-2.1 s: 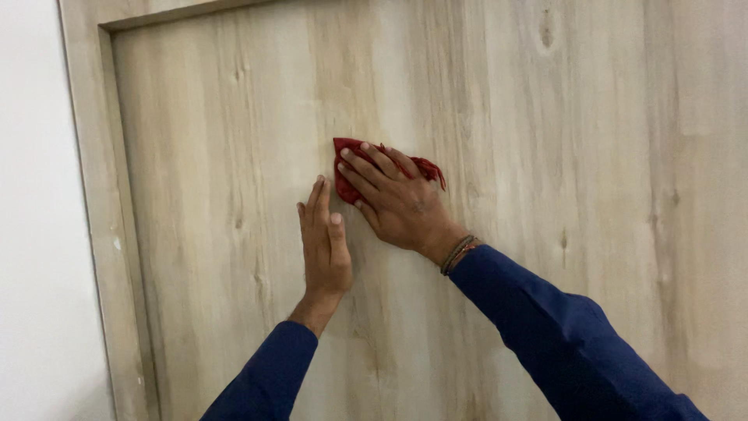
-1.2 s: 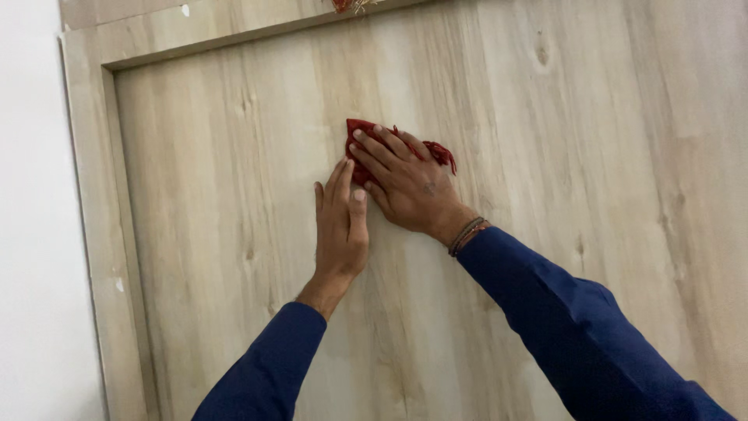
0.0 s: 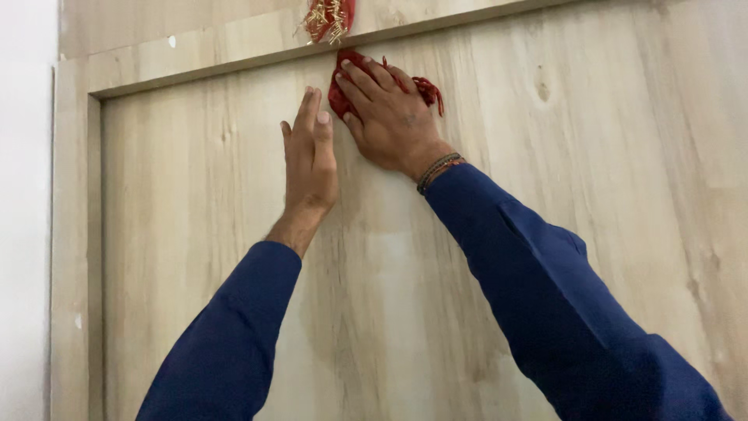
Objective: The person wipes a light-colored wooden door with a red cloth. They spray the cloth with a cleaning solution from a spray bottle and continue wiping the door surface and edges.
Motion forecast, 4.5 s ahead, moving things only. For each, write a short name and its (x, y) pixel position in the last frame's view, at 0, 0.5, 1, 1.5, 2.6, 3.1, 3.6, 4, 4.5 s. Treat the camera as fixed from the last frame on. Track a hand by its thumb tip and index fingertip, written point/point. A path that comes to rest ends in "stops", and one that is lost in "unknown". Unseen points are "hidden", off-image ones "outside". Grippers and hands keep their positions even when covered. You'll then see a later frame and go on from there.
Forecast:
red cloth: (370, 87) (400, 71) (445, 79) (437, 125) (396, 234) (395, 284) (430, 303) (462, 275) (475, 227)
left hand: (321, 114)/(316, 89) (352, 105)/(348, 82) (359, 122)/(354, 100) (345, 169)/(347, 141) (332, 278)/(347, 233) (338, 294)/(345, 248) (386, 321)/(374, 266) (431, 309)/(411, 258) (454, 260)/(429, 218)
right hand: (343, 114)/(341, 72) (373, 93)/(375, 50) (418, 110)/(417, 65) (409, 159)/(403, 113) (371, 269)/(359, 224) (377, 321)/(359, 279) (417, 343)/(392, 300) (448, 314)/(427, 271) (457, 265)/(439, 224)

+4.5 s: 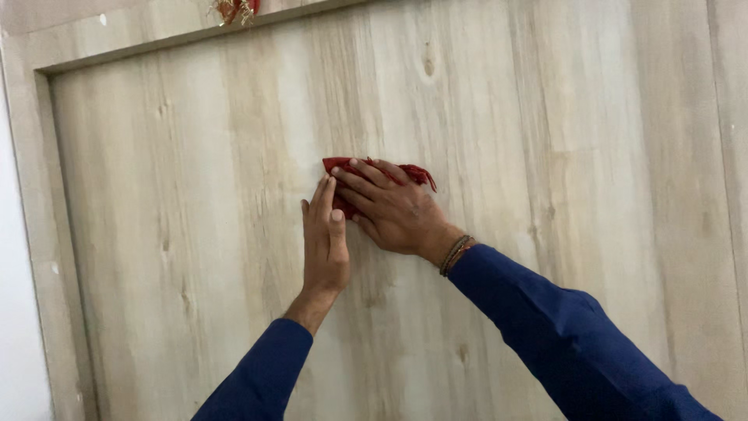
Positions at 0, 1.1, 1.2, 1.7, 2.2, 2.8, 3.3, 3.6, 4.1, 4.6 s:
red cloth: (366, 185) (355, 82) (353, 75) (361, 40) (391, 36) (443, 66) (430, 125) (418, 152) (414, 205) (443, 248)
left hand: (335, 210)/(332, 178) (327, 114)/(325, 90) (328, 106)/(325, 83) (335, 74)/(331, 52) (347, 80)/(344, 56) (362, 111)/(361, 85) (364, 162)/(358, 136) (365, 197)/(357, 169) (382, 221)/(372, 190) (412, 244)/(397, 211)
right hand: (350, 215)/(337, 183) (331, 111)/(322, 76) (332, 103)/(321, 69) (336, 69)/(329, 31) (363, 60)/(363, 16) (415, 96)/(415, 51) (406, 158)/(397, 113) (396, 185)/(383, 141) (399, 238)/(383, 202) (433, 277)/(410, 249)

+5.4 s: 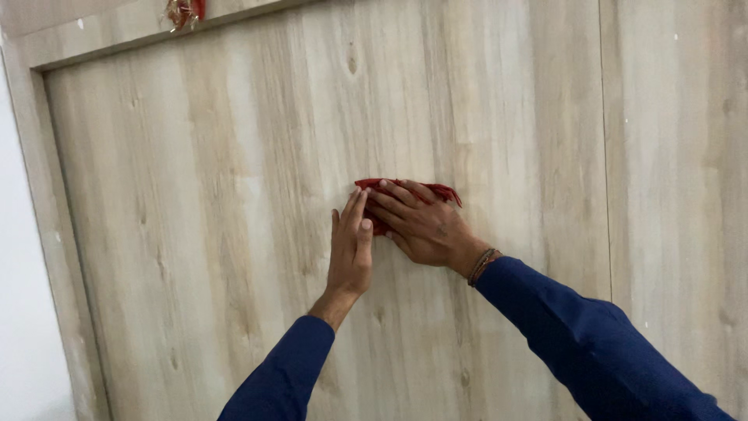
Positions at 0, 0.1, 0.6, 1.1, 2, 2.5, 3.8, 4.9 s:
red cloth: (396, 203) (397, 197) (391, 144) (383, 94) (392, 27) (416, 9) (474, 83) (480, 188)
left hand: (365, 219)/(363, 191) (365, 214)/(364, 185) (366, 166)/(361, 138) (355, 113)/(353, 86) (370, 51)/(360, 29) (392, 42)/(379, 21) (425, 135)/(413, 104) (462, 198)/(453, 164)
right hand: (383, 230)/(369, 202) (382, 223)/(370, 193) (372, 172)/(363, 142) (362, 121)/(354, 90) (367, 55)/(360, 26) (388, 34)/outside (447, 116)/(444, 70) (462, 216)/(450, 182)

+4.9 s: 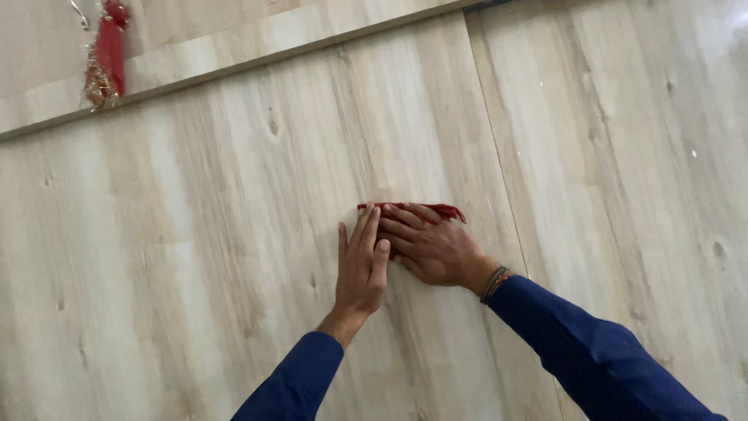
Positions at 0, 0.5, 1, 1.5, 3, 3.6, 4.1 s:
red cloth: (402, 227) (429, 242) (466, 223) (466, 166) (455, 55) (467, 133) (477, 207)
left hand: (383, 240)/(375, 208) (413, 265)/(399, 232) (457, 256)/(438, 225) (458, 196)/(433, 168) (433, 80)/(421, 54) (443, 173)/(440, 140) (456, 256)/(452, 220)
right hand: (390, 256)/(375, 225) (426, 274)/(405, 249) (472, 259)/(442, 237) (459, 201)/(436, 173) (428, 78)/(433, 35) (443, 157)/(441, 116) (455, 236)/(449, 196)

